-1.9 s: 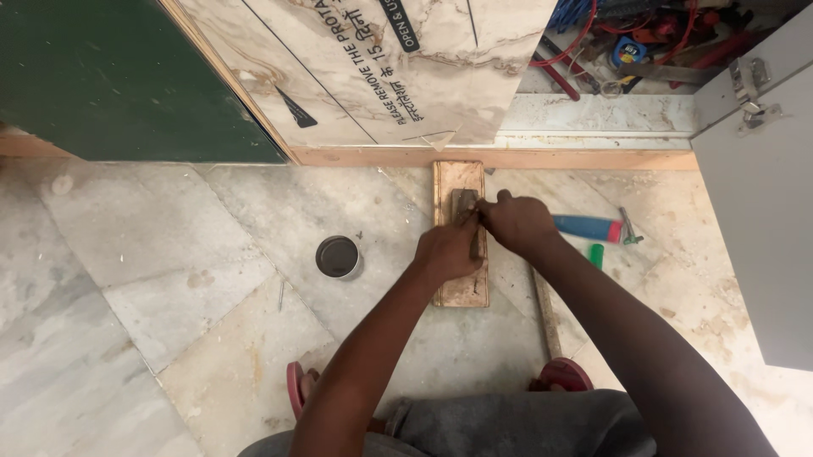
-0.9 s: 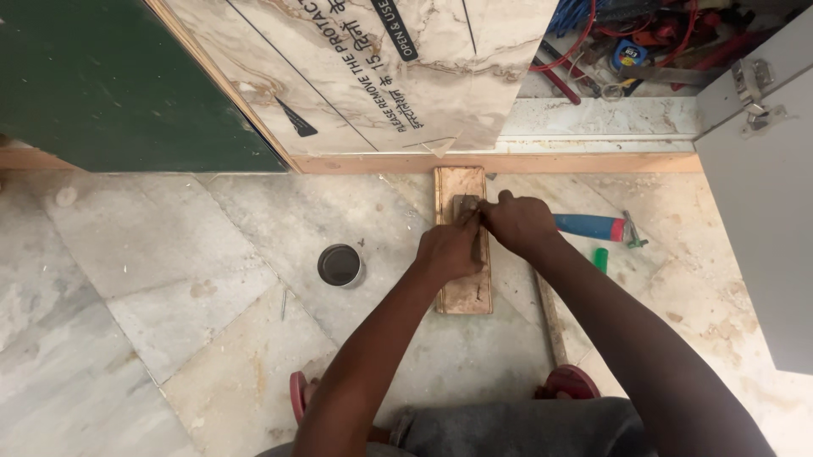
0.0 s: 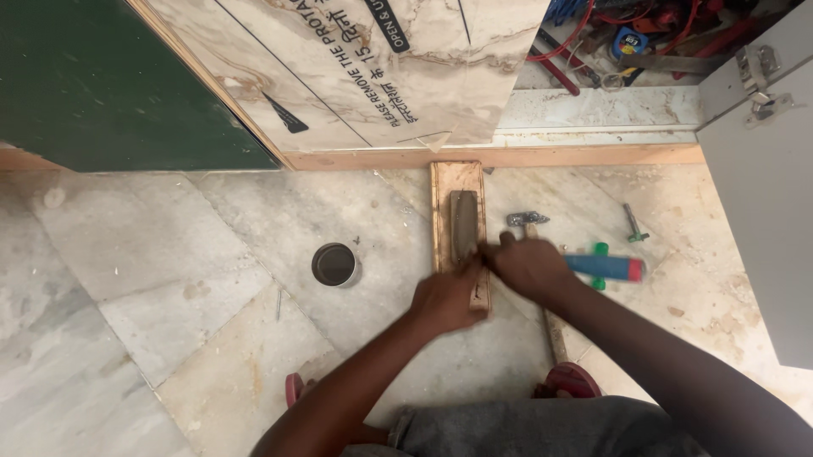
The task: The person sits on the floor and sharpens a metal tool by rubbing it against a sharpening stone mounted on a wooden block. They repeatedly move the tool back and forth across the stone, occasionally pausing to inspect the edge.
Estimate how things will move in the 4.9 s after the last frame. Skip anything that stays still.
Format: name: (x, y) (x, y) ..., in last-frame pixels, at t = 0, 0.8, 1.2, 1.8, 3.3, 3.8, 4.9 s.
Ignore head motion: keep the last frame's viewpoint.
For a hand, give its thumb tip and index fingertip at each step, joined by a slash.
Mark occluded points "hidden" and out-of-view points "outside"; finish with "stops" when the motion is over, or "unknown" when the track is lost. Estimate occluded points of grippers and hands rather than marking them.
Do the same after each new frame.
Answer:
wide chisel with blue and red handle: (565, 263) (559, 224) (558, 225) (556, 215) (562, 238) (559, 246) (521, 286)
left hand: (482, 317)/(476, 252) (496, 267)/(483, 219) (488, 268)/(476, 212) (497, 249)/(481, 196) (497, 280)/(480, 221) (491, 291)/(475, 232) (478, 283)/(468, 257)
right hand: (490, 260)/(484, 245) (494, 220)/(493, 211) (488, 223)/(487, 211) (488, 208)/(490, 199) (490, 233)/(492, 222) (486, 240)/(487, 231) (523, 233)/(497, 252)

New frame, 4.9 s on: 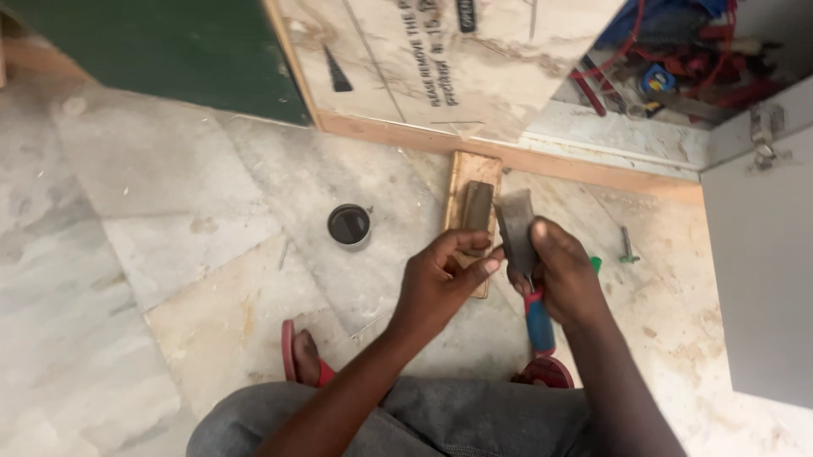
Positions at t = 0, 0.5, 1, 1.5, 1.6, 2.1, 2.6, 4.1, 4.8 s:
wide chisel with blue and red handle: (530, 274) (491, 287) (484, 293) (515, 270) (530, 270) (542, 300) (546, 301) (516, 303) (517, 302)
left hand: (493, 265)/(484, 240) (475, 275)/(468, 271) (446, 256)/(449, 246) (424, 247)/(429, 234) (425, 248)/(427, 235) (432, 257)/(428, 247) (437, 264)/(431, 255) (471, 268)/(470, 261) (460, 262)/(442, 244)
right hand: (540, 225)/(510, 241) (520, 267)/(478, 263) (492, 288)/(469, 285) (494, 273)/(519, 253) (510, 267)/(531, 248) (526, 304)/(524, 288) (525, 305)/(525, 279) (514, 294)/(507, 273) (504, 300)/(502, 277)

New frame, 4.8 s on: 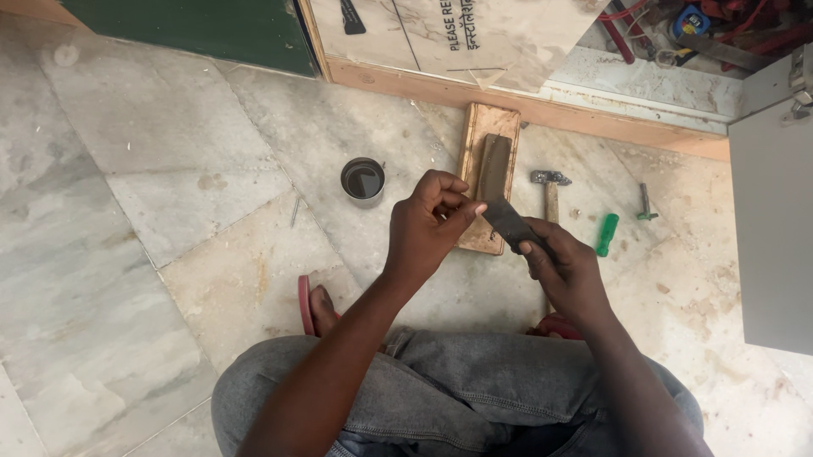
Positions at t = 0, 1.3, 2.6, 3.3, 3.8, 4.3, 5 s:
wide chisel with blue and red handle: (533, 250) (540, 255) (546, 252) (535, 261) (467, 189) (449, 182) (587, 211)
left hand: (480, 207)/(461, 189) (454, 185)/(478, 189) (466, 251)/(452, 239) (451, 260)/(451, 247) (461, 291)/(451, 283) (470, 292)/(461, 282) (482, 282)/(466, 263)
right hand: (521, 248)/(519, 226) (532, 248)/(525, 234) (537, 237)/(529, 239) (525, 238)/(522, 219) (427, 201)/(415, 172) (406, 203)/(401, 178) (548, 207)/(559, 175)

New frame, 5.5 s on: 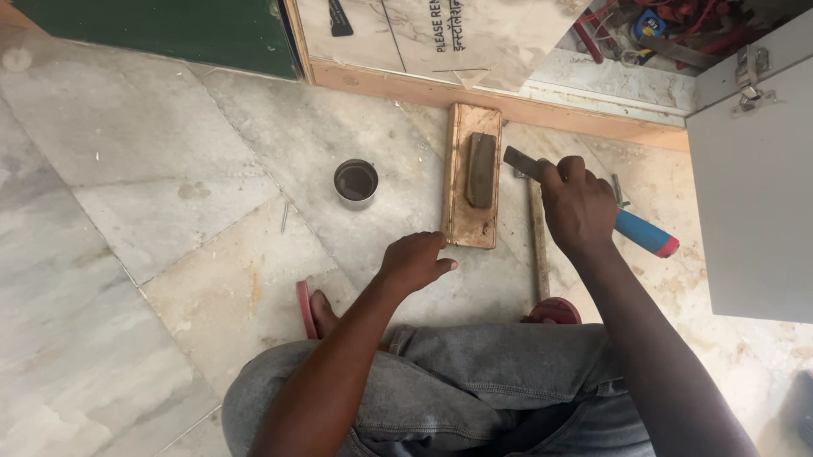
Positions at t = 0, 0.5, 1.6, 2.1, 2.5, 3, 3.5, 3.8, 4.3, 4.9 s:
wide chisel with blue and red handle: (587, 201) (530, 203) (466, 204) (590, 212) (607, 216) (578, 233) (584, 208) (589, 194) stops
left hand: (454, 265)/(441, 247) (459, 270)/(442, 253) (466, 277)/(448, 260) (462, 267)/(445, 257) (463, 264)/(451, 252) (482, 263)/(477, 233) (521, 252)/(511, 198) (524, 244)/(510, 193) stops
right hand: (546, 184)/(544, 167) (496, 196)/(507, 166) (441, 201)/(445, 172) (551, 198)/(559, 177) (568, 194)/(571, 179) (531, 218)/(535, 186) (518, 204)/(515, 186) (523, 200)/(515, 188) (519, 197)/(511, 188) (524, 201)/(517, 187)

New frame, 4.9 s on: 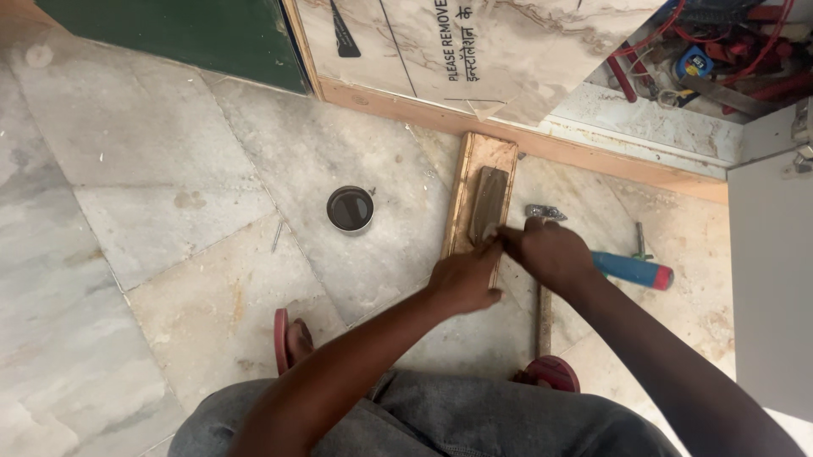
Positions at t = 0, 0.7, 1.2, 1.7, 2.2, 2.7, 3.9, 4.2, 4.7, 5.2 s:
wide chisel with blue and red handle: (581, 256) (577, 225) (577, 228) (576, 231) (574, 235) (578, 237) (577, 271) (577, 234) stops
left hand: (496, 294)/(497, 239) (504, 251)/(500, 207) (507, 258)/(502, 209) (510, 251)/(505, 202) (507, 262)/(501, 211) (509, 263)/(508, 206) (493, 298)/(492, 240) (507, 263)/(506, 208) (505, 259)/(500, 211) (503, 256)/(502, 213)
right hand: (507, 247)/(503, 230) (509, 212)/(508, 199) (508, 215)/(507, 207) (511, 210)/(509, 199) (509, 217)/(509, 207) (510, 219)/(509, 209) (503, 249)/(502, 238) (510, 212)/(512, 208) stops

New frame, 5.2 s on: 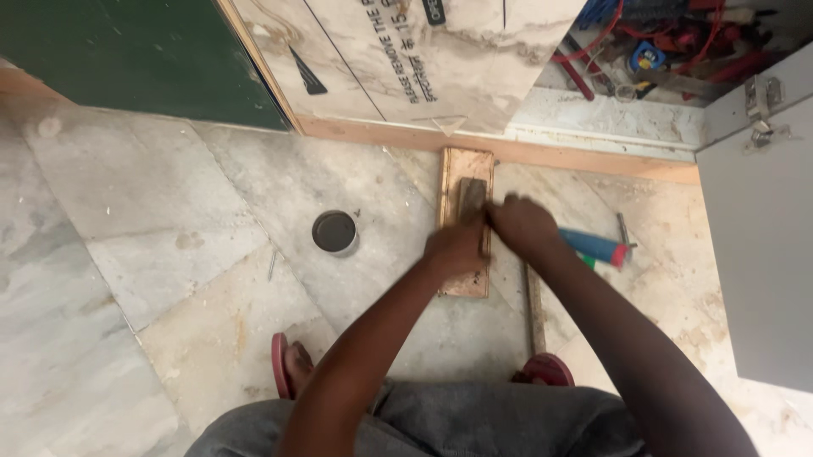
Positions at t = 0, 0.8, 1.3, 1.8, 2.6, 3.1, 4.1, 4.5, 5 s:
wide chisel with blue and red handle: (555, 235) (557, 253) (559, 253) (558, 250) (558, 271) (557, 265) (557, 267) (556, 233) (556, 228)
left hand: (489, 262)/(484, 220) (486, 281)/(482, 229) (487, 282)/(480, 233) (486, 282)/(481, 227) (479, 309)/(478, 249) (489, 307)/(487, 249) (503, 289)/(481, 249) (501, 248)/(483, 226) (500, 246)/(488, 225)
right hand: (493, 219)/(492, 212) (493, 236)/(490, 226) (495, 236)/(493, 229) (491, 237)/(492, 229) (484, 259)/(484, 251) (486, 254)/(483, 245) (491, 255)/(489, 245) (496, 225)/(493, 217) (498, 225)/(496, 213)

